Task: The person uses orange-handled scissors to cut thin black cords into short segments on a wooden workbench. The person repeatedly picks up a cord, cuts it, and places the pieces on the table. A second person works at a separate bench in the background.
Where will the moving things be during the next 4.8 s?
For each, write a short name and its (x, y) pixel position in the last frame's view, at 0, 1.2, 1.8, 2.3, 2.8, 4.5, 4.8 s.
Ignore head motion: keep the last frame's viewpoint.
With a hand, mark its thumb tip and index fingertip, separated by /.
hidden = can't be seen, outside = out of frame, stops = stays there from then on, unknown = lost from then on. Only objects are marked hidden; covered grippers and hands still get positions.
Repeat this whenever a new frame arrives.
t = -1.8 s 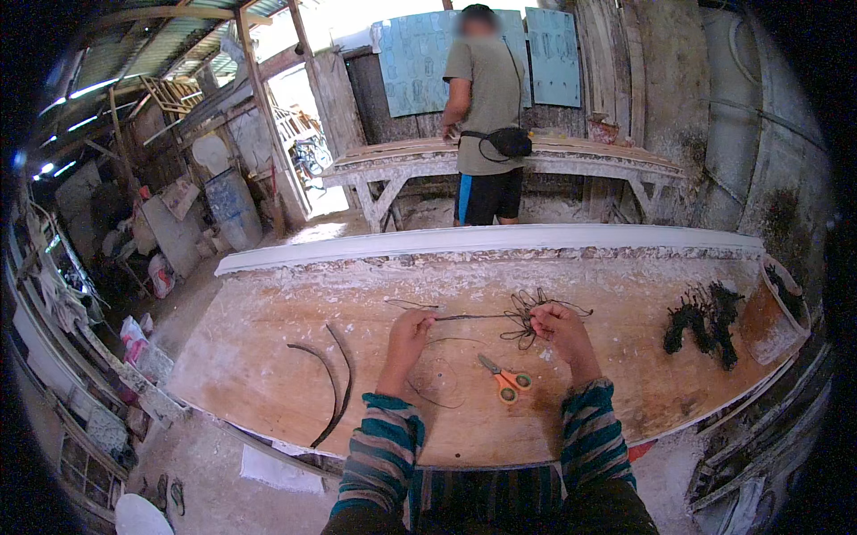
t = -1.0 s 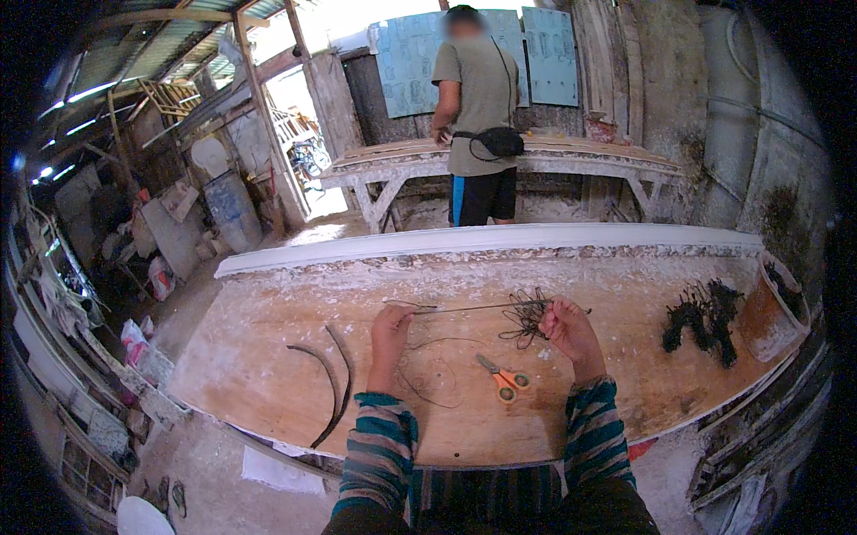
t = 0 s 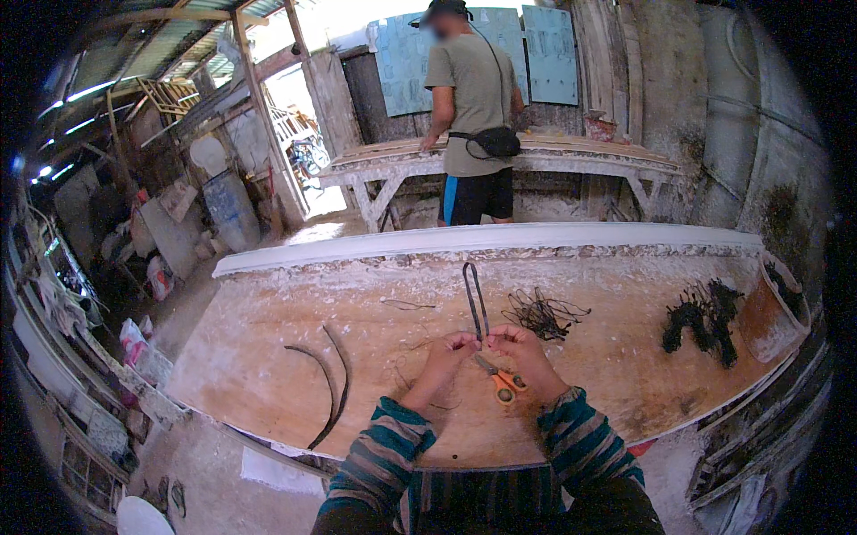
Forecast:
black cord strip: (475, 297) (483, 298) (462, 306) (460, 310) (455, 311) (460, 308) (463, 299)

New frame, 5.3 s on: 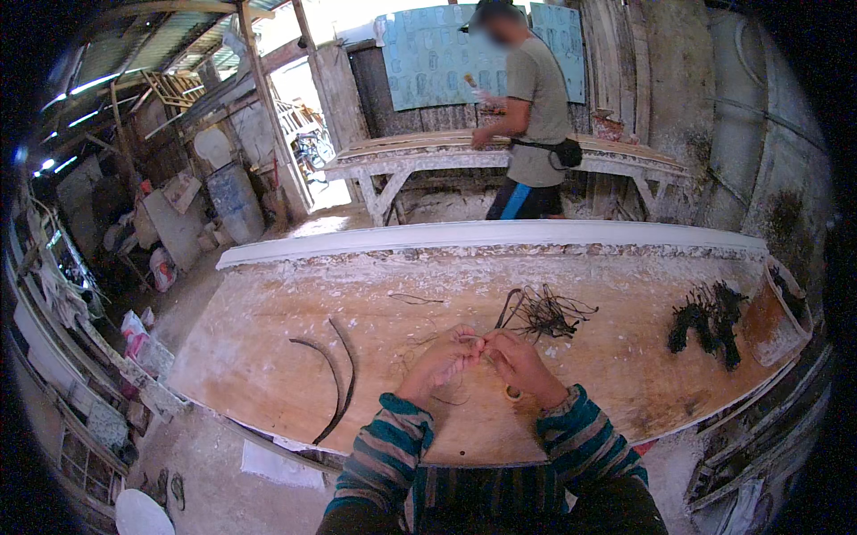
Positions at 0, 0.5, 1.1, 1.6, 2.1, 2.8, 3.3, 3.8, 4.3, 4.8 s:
black cord strip: (508, 310) (513, 318) (495, 332) (493, 332) (495, 333) (490, 329) (494, 334) (489, 328) (492, 329) (497, 330)
left hand: (478, 343)/(474, 333) (483, 336)/(476, 328) (491, 341)/(484, 332) (486, 336)/(474, 322) (486, 338)/(485, 331) (488, 338)/(487, 333) (488, 338)/(490, 335) stops
right hand: (491, 353)/(487, 346) (497, 340)/(497, 335) (501, 330)/(500, 334) (495, 337)/(493, 333) (494, 337)/(493, 332) (494, 340)/(495, 340) (501, 338)/(497, 333) (503, 338)/(502, 339) stops

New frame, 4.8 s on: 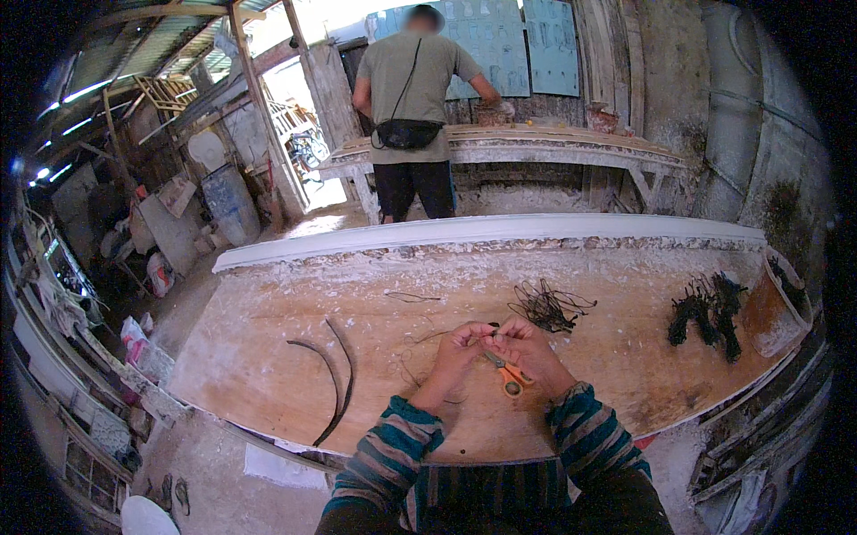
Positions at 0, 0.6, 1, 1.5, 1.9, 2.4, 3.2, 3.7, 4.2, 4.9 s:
left hand: (488, 342)/(491, 332) (489, 340)/(492, 331) (490, 342)/(496, 333) (488, 345)/(495, 335) (489, 342)/(492, 335) (482, 335)/(482, 332) (484, 339)/(487, 335) (484, 330)/(486, 329) (482, 338)/(483, 329) (464, 323)/(465, 322)
right hand: (498, 337)/(498, 336) (497, 337)/(495, 337) (496, 339)/(489, 334) (495, 341)/(491, 339) (496, 340)/(495, 340) (495, 340)/(491, 338) (491, 338)/(494, 331) (489, 339)/(500, 338) (518, 315)/(519, 314) (516, 315)/(511, 308)

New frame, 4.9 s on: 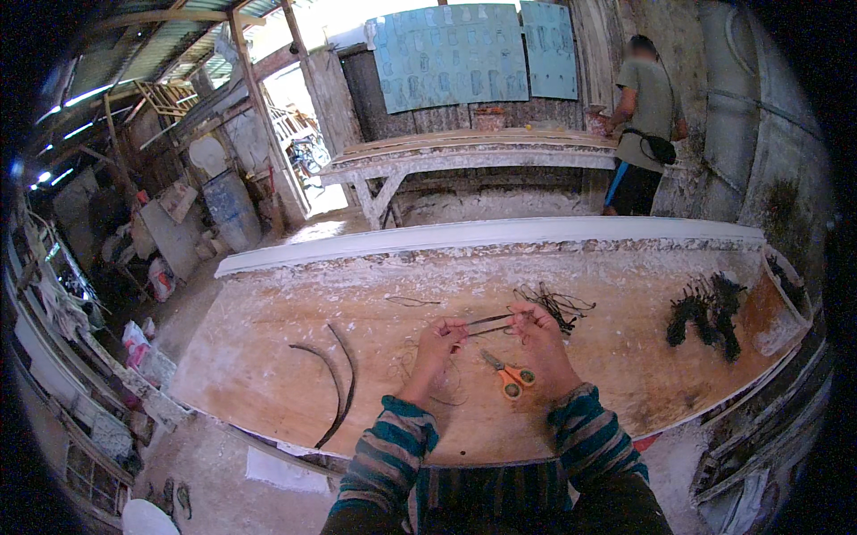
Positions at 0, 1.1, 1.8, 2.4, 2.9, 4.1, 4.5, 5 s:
black cord strip: (489, 324) (511, 341) (466, 349) (494, 338) (500, 326) (518, 340) (493, 326) (466, 351)
left hand: (466, 326)/(466, 325) (500, 362)/(494, 360) (457, 326)/(458, 323) (484, 350)/(483, 342) (479, 337)/(472, 338) (506, 365)/(502, 368) (472, 331)/(466, 337) (453, 327)/(453, 326)
right hand: (517, 318)/(512, 311) (537, 320)/(531, 305) (491, 366)/(484, 371) (507, 343)/(511, 337) (526, 318)/(530, 311) (530, 317)/(529, 312) (519, 324)/(522, 318) (486, 366)/(477, 362)

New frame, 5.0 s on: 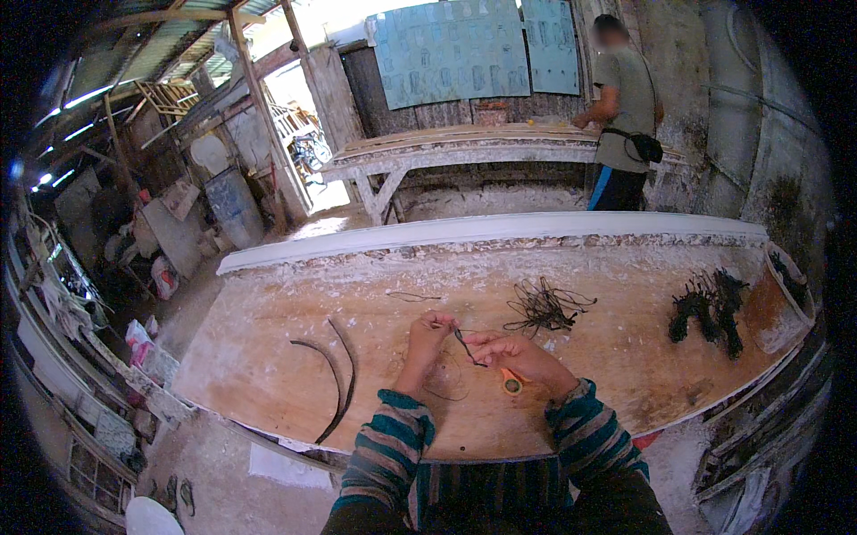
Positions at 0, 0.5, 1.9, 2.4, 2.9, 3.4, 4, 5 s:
black cord strip: (466, 346) (494, 331) (463, 346) (494, 331) (505, 330) (453, 349) (504, 336) (459, 341)
left hand: (452, 322)/(453, 321) (473, 341)/(471, 341) (446, 317)/(446, 315) (472, 345)/(471, 344) (487, 347)/(485, 347) (445, 318)/(444, 317) (488, 353)/(490, 352) (447, 314)/(446, 310)
right hand: (485, 362)/(477, 357) (510, 330)/(516, 328) (478, 367)/(470, 361) (513, 322)/(520, 319) (526, 314)/(525, 306) (469, 378)/(463, 372) (516, 323)/(516, 322) (473, 367)/(473, 362)

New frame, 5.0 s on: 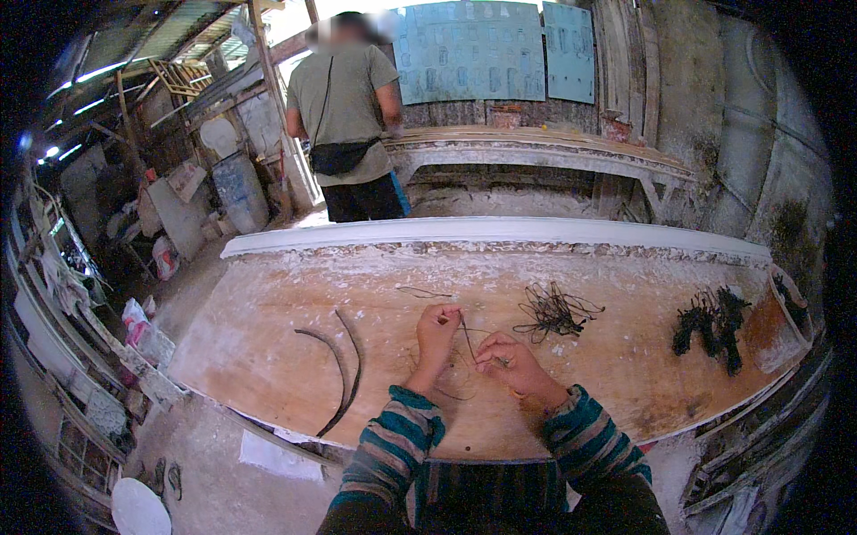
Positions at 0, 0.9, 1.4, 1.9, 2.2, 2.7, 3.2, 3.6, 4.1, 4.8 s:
black cord strip: (469, 340) (525, 340) (518, 334) (466, 343) (481, 343) (524, 344) (523, 334) (477, 334) (495, 333) (531, 338)
left hand: (458, 312)/(457, 308) (508, 359)/(505, 354) (510, 352)/(496, 352) (458, 313)/(451, 311) (464, 320)/(464, 320) (514, 366)/(513, 367) (509, 348)/(506, 349) (459, 312)/(457, 307) (476, 327)/(476, 325) (519, 366)/(520, 370)
right hand: (482, 367)/(482, 362) (539, 325)/(539, 315) (536, 322)/(534, 312) (483, 372)/(478, 367) (495, 365)/(494, 361) (530, 321)/(534, 319) (537, 317)/(536, 310) (494, 350)/(494, 345) (509, 346)/(510, 346) (534, 315)/(535, 313)

